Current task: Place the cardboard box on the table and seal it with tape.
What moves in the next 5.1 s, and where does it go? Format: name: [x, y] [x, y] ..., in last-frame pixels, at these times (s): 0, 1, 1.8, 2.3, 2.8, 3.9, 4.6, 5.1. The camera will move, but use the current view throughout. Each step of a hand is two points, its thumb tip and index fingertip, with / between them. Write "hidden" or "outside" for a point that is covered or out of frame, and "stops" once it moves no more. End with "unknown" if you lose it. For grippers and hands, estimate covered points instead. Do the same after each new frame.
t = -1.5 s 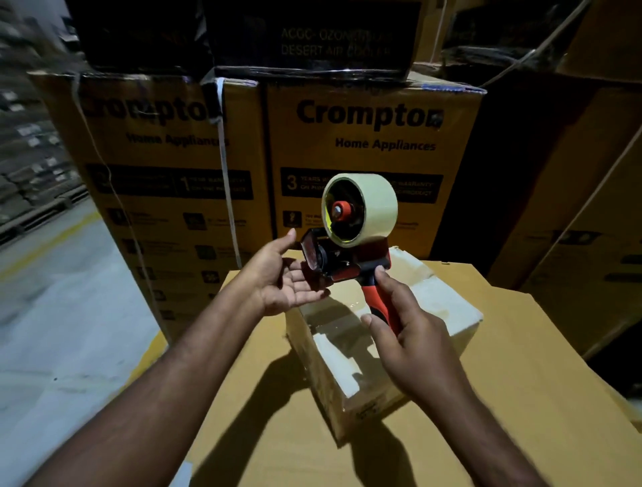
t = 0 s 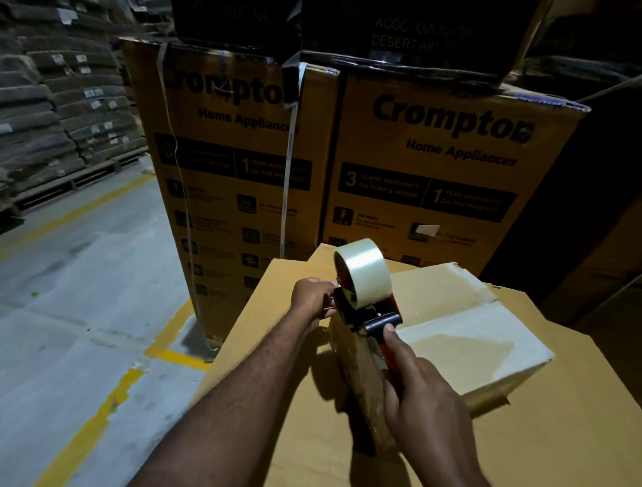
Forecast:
red and black tape dispenser with tape roll: [367, 306] [372, 299] [352, 299] [369, 335] [379, 337] [426, 466] outside outside
small white and brown cardboard box: [436, 341] [436, 341] [436, 341] [436, 341] [436, 341] [433, 339] [441, 351] [447, 369]
left hand: [332, 287]/[333, 289] [345, 282]/[345, 292] [354, 280]/[353, 281] [352, 276]/[352, 274] [374, 305]/[365, 275] [403, 374]/[402, 313] [433, 403]/[418, 347] [450, 429]/[440, 362]
right hand: [376, 365]/[394, 310] [380, 359]/[397, 304] [374, 360]/[376, 302] [394, 404]/[397, 338] [402, 405]/[406, 340] outside/[477, 484] outside outside

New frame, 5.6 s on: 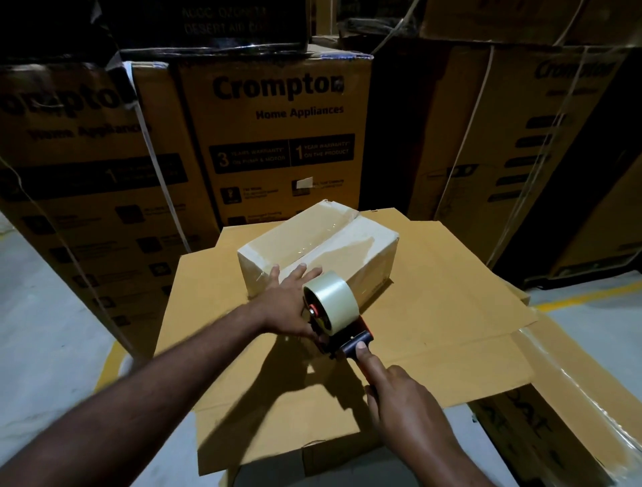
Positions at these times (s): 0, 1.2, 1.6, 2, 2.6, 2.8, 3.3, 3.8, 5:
red and black tape dispenser with tape roll: [339, 324] [328, 335] [334, 336] [345, 351] [387, 309] [386, 288] [365, 254] stops
small white and brown cardboard box: [321, 257] [314, 257] [314, 258] [314, 261] [302, 247] [292, 239] [282, 240] [286, 232] [285, 240]
left hand: [325, 337]/[328, 273] [314, 317]/[314, 270] [313, 319]/[313, 270] [321, 335]/[314, 268] [289, 272]/[288, 248] [276, 266]/[274, 246] [280, 279]/[269, 252] [250, 259]/[231, 253] [219, 240]/[212, 246]
right hand: [363, 381]/[362, 326] [352, 389]/[354, 334] [347, 385]/[347, 336] [352, 396]/[357, 354] [385, 332]/[389, 318] [390, 319]/[396, 307] [370, 258]/[379, 257] [257, 259]/[248, 252] [252, 294]/[246, 267]

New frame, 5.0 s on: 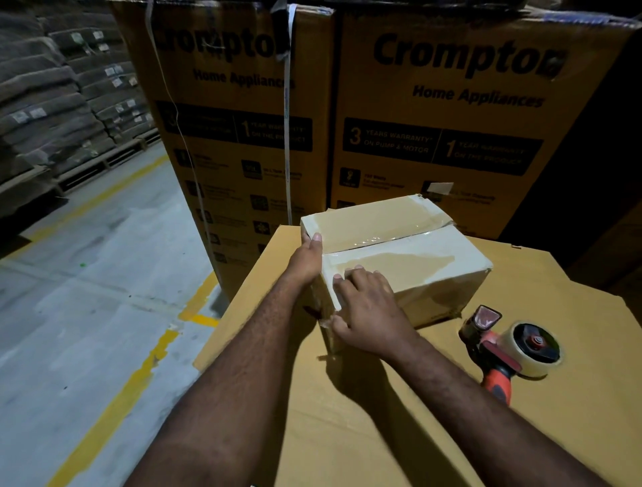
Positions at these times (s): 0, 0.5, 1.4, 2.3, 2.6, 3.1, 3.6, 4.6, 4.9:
red and black tape dispenser with tape roll: [506, 351] [506, 351] [506, 351] [509, 357] [513, 356] [638, 310] [601, 303] [591, 290] [591, 258]
small white and brown cardboard box: [391, 263] [393, 265] [393, 270] [375, 266] [372, 269] [384, 285] [376, 287] [383, 309] [383, 309]
left hand: [317, 231]/[309, 232] [316, 235]/[313, 237] [311, 226]/[302, 224] [482, 298]/[495, 264] [481, 293]/[492, 273] [511, 297]/[522, 286] [457, 241]/[435, 221] [483, 258]/[478, 244] [503, 194]/[510, 244]
right hand: [329, 314]/[334, 277] [325, 322]/[337, 289] [320, 338]/[330, 298] [501, 377]/[536, 390] [479, 381]/[491, 373] [632, 336]/[626, 318] [576, 329]/[593, 310] [554, 336]/[589, 306] [538, 323]/[587, 283]

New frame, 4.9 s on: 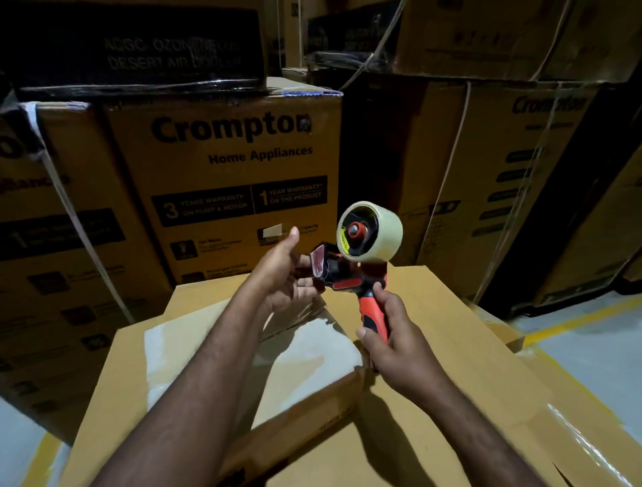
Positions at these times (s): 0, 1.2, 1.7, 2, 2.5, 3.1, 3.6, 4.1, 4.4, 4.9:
red and black tape dispenser with tape roll: [359, 266] [322, 264] [323, 268] [324, 268] [325, 268] [351, 296] [354, 307] [381, 339] [401, 351] [432, 404]
small white and brown cardboard box: [256, 384] [256, 384] [256, 384] [256, 384] [256, 384] [256, 384] [251, 371] [242, 372] [248, 377] [252, 385]
left hand: [300, 232]/[325, 267] [285, 269]/[287, 275] [291, 272]/[283, 277] [280, 261]/[282, 257] [300, 273]/[298, 285] [321, 269]/[317, 268] [328, 294]/[310, 308] [346, 310]/[344, 319] [353, 320]/[349, 325] [380, 327]/[365, 337]
right hand: [357, 325]/[373, 280] [332, 314]/[340, 275] [336, 315]/[343, 279] [338, 314]/[342, 278] [342, 311]/[341, 276] [368, 350]/[372, 303] [375, 365]/[377, 315] [404, 401]/[405, 342] [409, 411]/[414, 352] [427, 474]/[440, 409]

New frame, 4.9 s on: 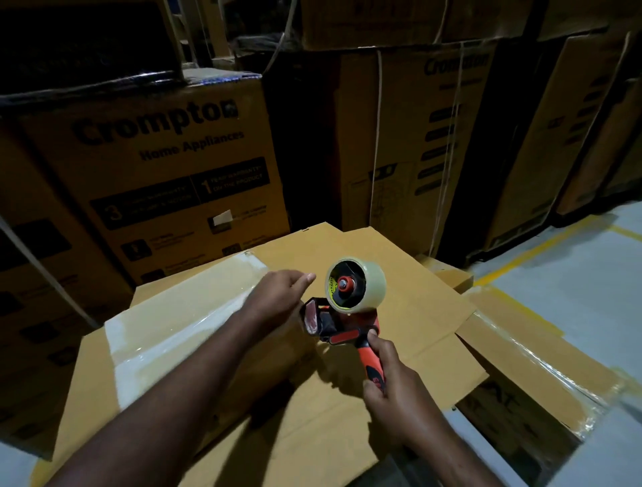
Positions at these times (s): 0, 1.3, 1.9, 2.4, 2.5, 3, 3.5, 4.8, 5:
red and black tape dispenser with tape roll: [348, 315] [363, 314] [315, 268] [316, 279] stops
small white and brown cardboard box: [209, 341] [194, 348] [171, 334] [190, 324] [185, 325] [180, 330] [175, 329] [168, 339] [159, 342]
left hand: [317, 274]/[310, 289] [302, 316]/[295, 303] [258, 366]/[244, 347] [239, 369]/[247, 337] [218, 362]/[232, 327] [211, 365]/[199, 339] [205, 359]/[190, 324] [176, 370]/[184, 357] [158, 348]/[159, 367]
right hand: [363, 376]/[368, 327] [353, 332]/[354, 327] [304, 289]/[314, 278] [238, 283]/[253, 266] [235, 295]/[249, 274] [201, 352]/[196, 321] [203, 357]/[199, 350] [245, 358]/[239, 347] [197, 348]/[219, 347]

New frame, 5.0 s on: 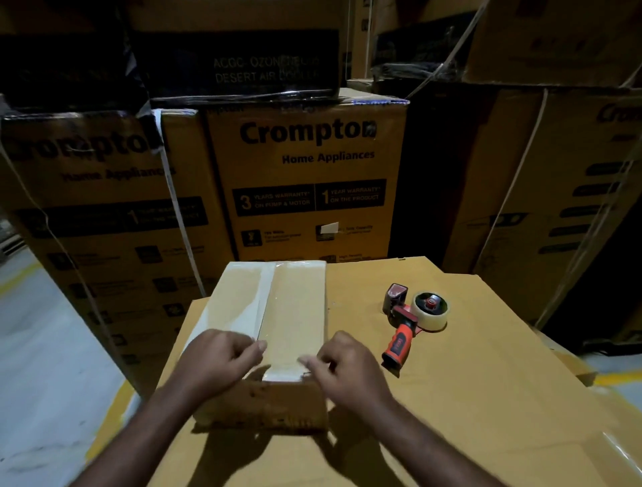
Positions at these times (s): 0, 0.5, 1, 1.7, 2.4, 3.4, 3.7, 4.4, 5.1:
small white and brown cardboard box: [263, 339] [263, 339] [263, 339] [246, 337] [240, 359] outside outside outside [566, 325]
left hand: [266, 341]/[259, 357] [282, 288]/[277, 271] [282, 267]/[279, 262] [246, 281]/[238, 265] [191, 369]/[191, 342] [594, 301]/[579, 271] outside/[636, 257] [635, 292]/[603, 285] [558, 340]/[543, 337]
right hand: [301, 355]/[316, 360] [295, 352]/[307, 321] [295, 288]/[298, 278] [303, 298]/[319, 281] [284, 388]/[308, 350] outside outside outside [561, 354]/[568, 353]

